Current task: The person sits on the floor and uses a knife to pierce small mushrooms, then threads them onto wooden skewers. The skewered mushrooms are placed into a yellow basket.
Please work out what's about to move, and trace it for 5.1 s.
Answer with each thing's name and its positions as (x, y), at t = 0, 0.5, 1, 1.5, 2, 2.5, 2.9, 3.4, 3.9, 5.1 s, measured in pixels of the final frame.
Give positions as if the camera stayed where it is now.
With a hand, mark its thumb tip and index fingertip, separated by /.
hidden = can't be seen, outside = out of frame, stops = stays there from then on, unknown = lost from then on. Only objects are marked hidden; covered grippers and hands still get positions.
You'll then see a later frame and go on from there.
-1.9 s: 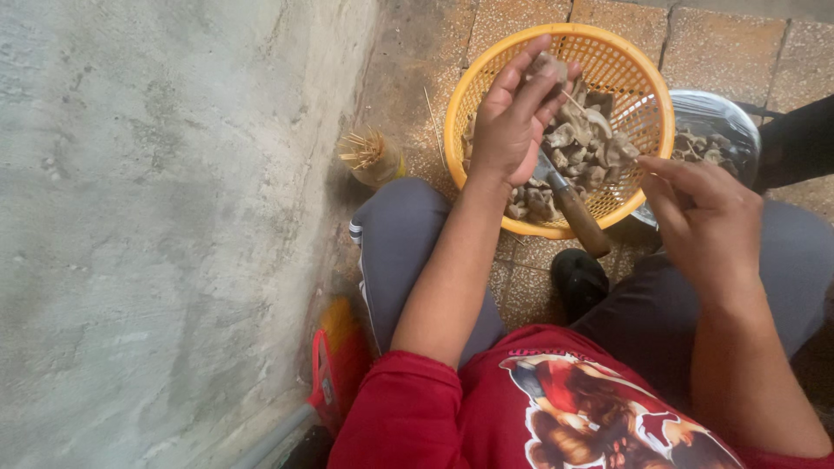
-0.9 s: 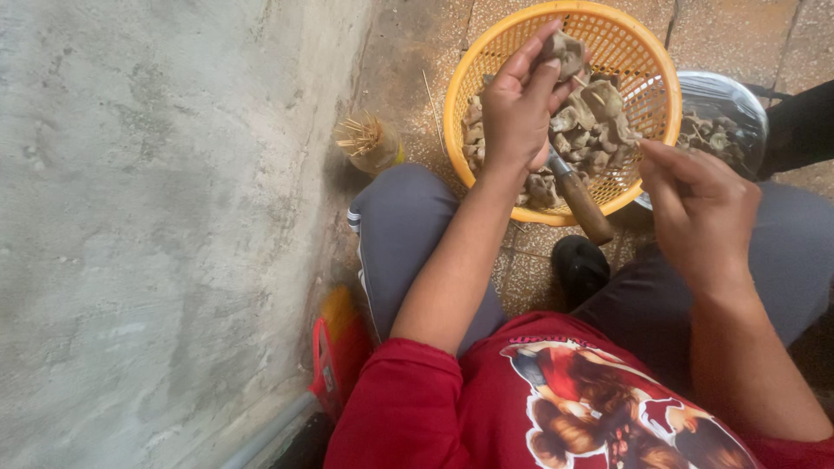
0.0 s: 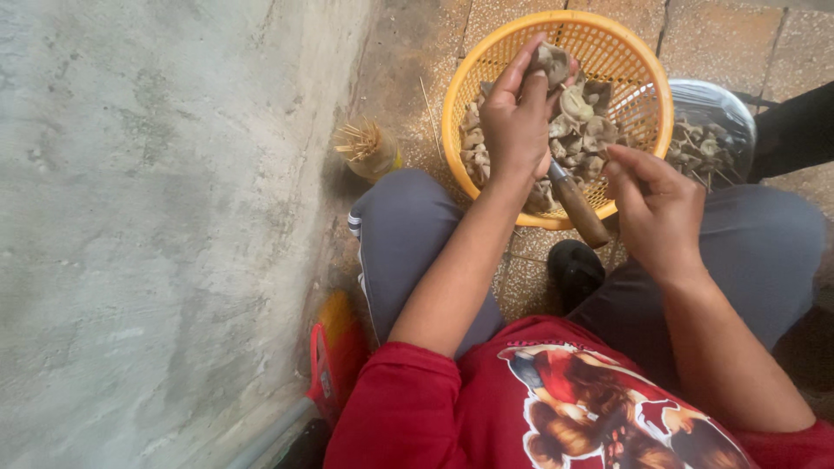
wooden skewer with mushroom pieces: (576, 104) (581, 105) (586, 97) (589, 106) (587, 120) (582, 106) (602, 111) (595, 117) (593, 117) (572, 111)
left hand: (543, 73)/(542, 34) (552, 69)/(555, 31) (549, 67)/(544, 38) (550, 73)/(552, 46) (566, 76)/(569, 52) (554, 66)/(540, 46) (569, 73)/(562, 57) (574, 77)/(568, 62) (576, 71)/(574, 52) (559, 62)/(555, 45)
right hand: (615, 167)/(613, 149) (617, 171)/(600, 163) (619, 150)/(625, 147) (618, 163)/(618, 159) (625, 169)/(603, 176) (616, 159)/(624, 142) (628, 157)/(631, 146) (620, 160)/(608, 159) (623, 157)/(609, 164) (604, 165)/(589, 169)

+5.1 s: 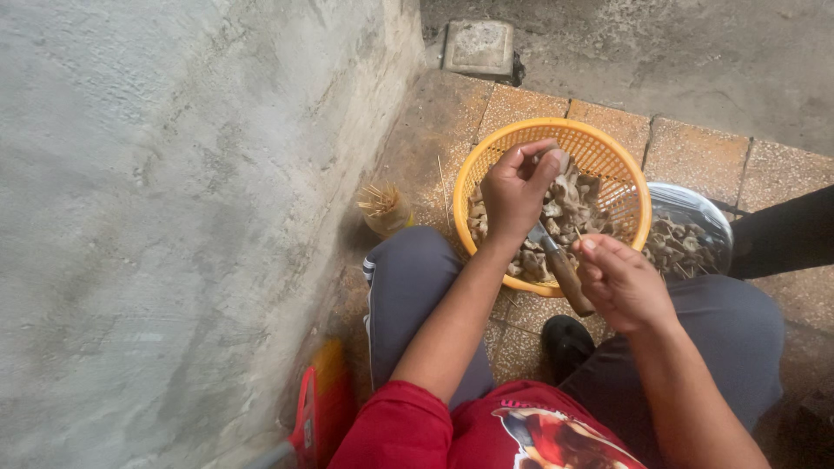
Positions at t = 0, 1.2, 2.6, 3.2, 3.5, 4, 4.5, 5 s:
wooden skewer with mushroom pieces: (566, 195) (595, 174) (570, 194) (595, 194) (596, 197) (591, 196) (675, 231) (662, 231)
left hand: (555, 156)/(553, 142) (600, 189)/(623, 197) (553, 158)/(550, 140) (567, 162)/(564, 146) (566, 168)/(564, 150) (575, 174)/(568, 132) (509, 139)/(494, 116) (501, 142)/(489, 117)
right hand: (593, 245)/(580, 247) (610, 224)/(602, 215) (593, 237)/(598, 228) (618, 232)/(625, 236) (622, 237)/(614, 238) (619, 240)/(609, 247) (664, 233)/(658, 230) (676, 205)/(680, 204)

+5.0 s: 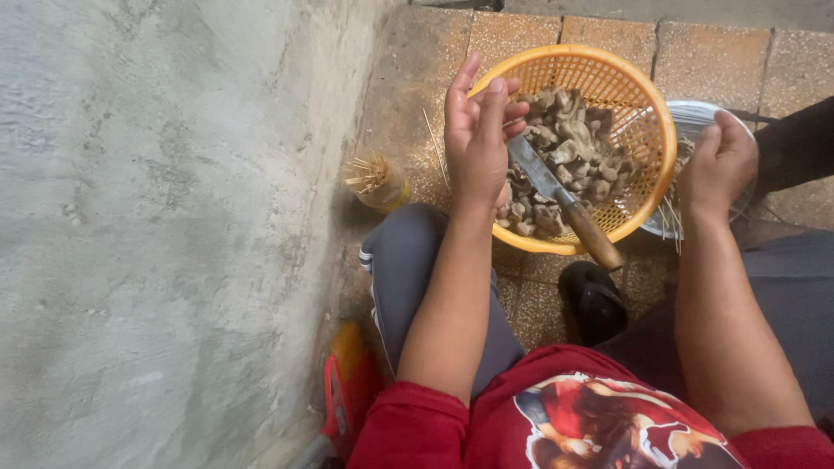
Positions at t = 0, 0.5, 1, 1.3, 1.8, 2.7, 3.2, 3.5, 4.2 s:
knife with wooden handle: (558, 195) (595, 174) (711, 112) (721, 124) (743, 135) (672, 123) (640, 135) (624, 132) (623, 141)
small gray-brown mushroom piece: hidden hidden hidden hidden hidden hidden (568, 111) (604, 153) (575, 125)
left hand: (496, 87)/(477, 57) (469, 80)/(449, 58) (484, 134)/(480, 147) (479, 139)/(473, 142) (514, 108)/(531, 104) (550, 132)/(555, 118) (579, 150)/(562, 101) (585, 162)/(606, 94) (577, 121)/(575, 113)
right hand: (696, 124)/(700, 122) (596, 200)/(611, 149) (694, 130)/(698, 108) (715, 137)/(711, 131) (738, 141)/(738, 143) (667, 133)/(660, 135) (621, 156)/(643, 100) (591, 164)/(634, 102) (626, 145)/(620, 113)

